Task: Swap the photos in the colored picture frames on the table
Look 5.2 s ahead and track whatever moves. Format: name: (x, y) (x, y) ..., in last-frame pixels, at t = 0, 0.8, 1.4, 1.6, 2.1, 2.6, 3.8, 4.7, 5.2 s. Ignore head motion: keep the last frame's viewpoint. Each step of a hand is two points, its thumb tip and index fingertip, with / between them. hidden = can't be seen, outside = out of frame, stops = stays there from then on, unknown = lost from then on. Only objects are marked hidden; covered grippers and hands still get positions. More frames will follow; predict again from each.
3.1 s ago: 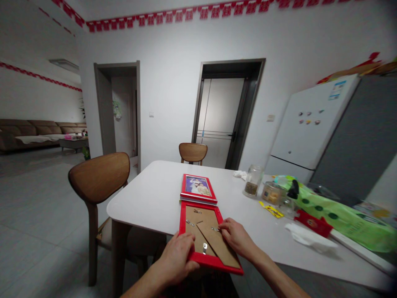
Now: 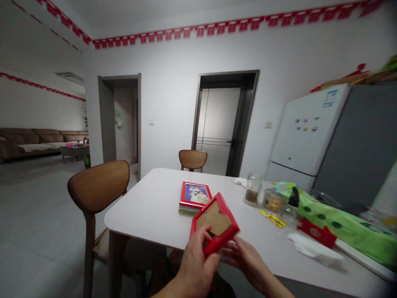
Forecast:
red picture frame with photo of couple in red and black: (214, 225) (258, 235) (255, 233) stops
red picture frame for purple wedding photo: (197, 195) (197, 195) (197, 195) (196, 194) (194, 208) (206, 235) (203, 246) stops
brown backing board with stand: hidden hidden hidden hidden hidden (201, 232) (200, 244) (194, 246) (193, 248)
purple wedding photo with cream paper insert: (197, 195) (197, 195) (197, 195) (196, 193) (194, 207) hidden hidden hidden hidden
left hand: (216, 254)/(216, 240) (244, 253)/(242, 238) (207, 229)/(201, 217) (195, 221)/(191, 213) (187, 212)/(189, 211) (219, 270)/(225, 252) (185, 252)/(182, 229) (182, 249)/(181, 229) (181, 248)/(181, 228)
right hand: (227, 233)/(221, 233) (278, 236)/(274, 232) (226, 215)/(224, 207) (202, 210)/(200, 199) (196, 229)/(193, 217) (224, 223)/(211, 225) (215, 236)/(212, 238) (189, 226)/(189, 222) (190, 236)/(186, 236)

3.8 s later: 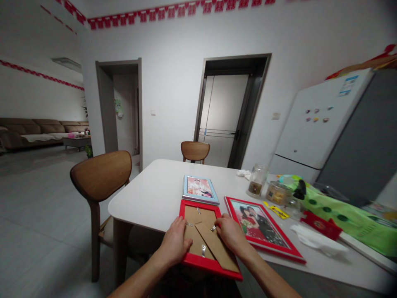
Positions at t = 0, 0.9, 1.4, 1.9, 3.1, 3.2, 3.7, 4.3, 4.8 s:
brown backing board with stand: (206, 235) (199, 237) (198, 239) (201, 233) (175, 214) (166, 216) (161, 221) (152, 218) (152, 218)
purple wedding photo with cream paper insert: hidden hidden hidden hidden (205, 236) (205, 236) (207, 236) (202, 219) (179, 224)
left hand: (189, 241)/(185, 219) (185, 238)/(184, 219) (185, 237)/(185, 218) (184, 238)/(186, 219) (162, 211)/(164, 214) (155, 210)/(157, 214) (158, 218)/(157, 207) (210, 240)/(214, 224) (163, 233)/(162, 216)
right hand: (219, 226)/(216, 228) (193, 216)/(192, 212) (194, 226)/(190, 225) (203, 251)/(198, 251) (211, 224)/(210, 216) (220, 229)/(219, 223) (227, 236)/(227, 222) (221, 226)/(227, 214) (229, 235)/(230, 225)

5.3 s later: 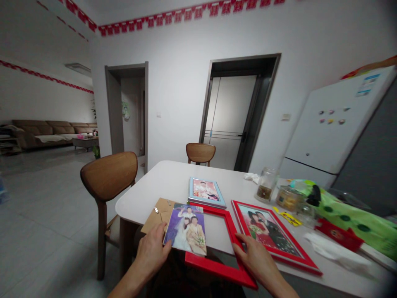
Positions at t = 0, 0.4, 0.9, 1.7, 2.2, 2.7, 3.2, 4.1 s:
purple wedding photo with cream paper insert: (187, 228) (188, 229) (185, 201) (216, 233) (216, 232) (216, 235) stops
left hand: (169, 240)/(168, 224) (183, 250)/(192, 235) (178, 210)/(183, 204) (206, 272)/(203, 241) (203, 275)/(202, 241) (200, 277)/(203, 245) (207, 279)/(215, 258) (205, 276)/(211, 265)
right hand: (235, 242)/(235, 235) (236, 241)/(235, 236) (222, 231)/(218, 225) (229, 226)/(220, 222) (228, 224)/(220, 217) (230, 226)/(222, 220) (225, 226)/(229, 229) (215, 227)/(214, 226)

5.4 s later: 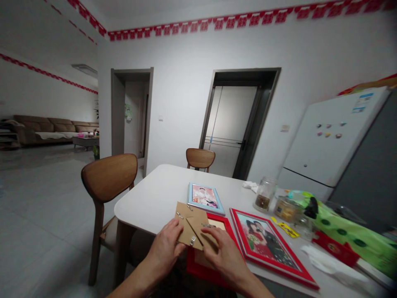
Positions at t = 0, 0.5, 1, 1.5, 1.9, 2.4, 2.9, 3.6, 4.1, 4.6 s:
red picture frame for purple wedding photo: (213, 248) (215, 244) (215, 244) (215, 247) (215, 246) (215, 249) (214, 242) (214, 239) (215, 242) (214, 245)
brown backing board with stand: (193, 226) (215, 243) (215, 244) (215, 246) (215, 245) (215, 248) (214, 242) (214, 239) (216, 242) (214, 245)
white tissue: (333, 267) (333, 267) (333, 267) (333, 267) (333, 267) (333, 267) (333, 267) hidden hidden (316, 249)
left hand: (179, 244)/(185, 228) (205, 267)/(206, 257) (210, 285)/(208, 258) (211, 283)/(207, 252) (211, 282)/(207, 252) (211, 282)/(207, 252) (203, 276)/(204, 252) (202, 275)/(205, 251) (201, 275)/(203, 252) (204, 278)/(204, 253)
right hand: (207, 246)/(200, 230) (230, 265)/(222, 253) (231, 252)/(224, 247) (230, 240)/(225, 243) (231, 242)/(226, 245) (233, 244)/(229, 246) (287, 241)/(279, 231) unknown

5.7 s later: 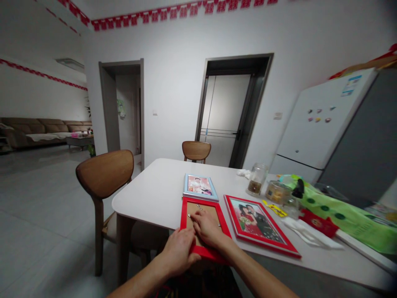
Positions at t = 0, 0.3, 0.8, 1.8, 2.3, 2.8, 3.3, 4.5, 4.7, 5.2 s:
red picture frame for purple wedding photo: (204, 227) (204, 227) (202, 229) (206, 222) (251, 204) (260, 215) (257, 217) stops
purple wedding photo with cream paper insert: hidden hidden hidden hidden (251, 203) (260, 214) (256, 216) stops
light blue picture frame: (200, 186) (200, 186) (200, 186) (200, 186) (200, 186) (200, 186) (199, 185) (202, 215) (202, 223) (199, 224)
left hand: (200, 258)/(199, 235) (200, 258)/(199, 234) (201, 263)/(198, 237) (207, 251)/(210, 232) (240, 208)/(229, 190) (245, 226)/(241, 215) (203, 215)/(198, 204) (204, 237)/(213, 222) (208, 248)/(215, 233) (197, 254)/(207, 238)
right hand: (194, 221)/(190, 220) (192, 221)/(190, 224) (198, 206)/(200, 210) (229, 210)/(224, 209) (265, 209)/(260, 203) unknown

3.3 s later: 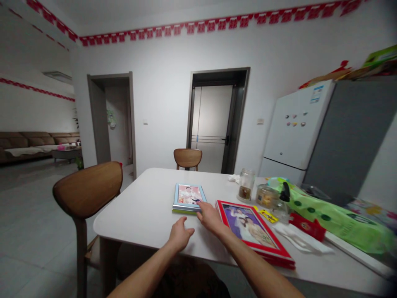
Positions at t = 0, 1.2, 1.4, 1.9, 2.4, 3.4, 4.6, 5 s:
light blue picture frame: (190, 196) (190, 231) (191, 241) (189, 241) (189, 241) (192, 244) (192, 242) (189, 239)
left hand: (193, 230)/(188, 218) (193, 258)/(202, 239) (198, 271)/(205, 253) (186, 281)/(197, 260) (175, 280)/(178, 263) (177, 284)/(180, 265) (179, 283)/(178, 268) (179, 272)/(183, 252)
right hand: (200, 213)/(198, 203) (206, 225)/(199, 223) (209, 231)/(203, 231) (207, 241)/(207, 226) (206, 242)/(202, 237) (205, 233)/(202, 231) (174, 237)/(172, 238) (184, 222)/(185, 221)

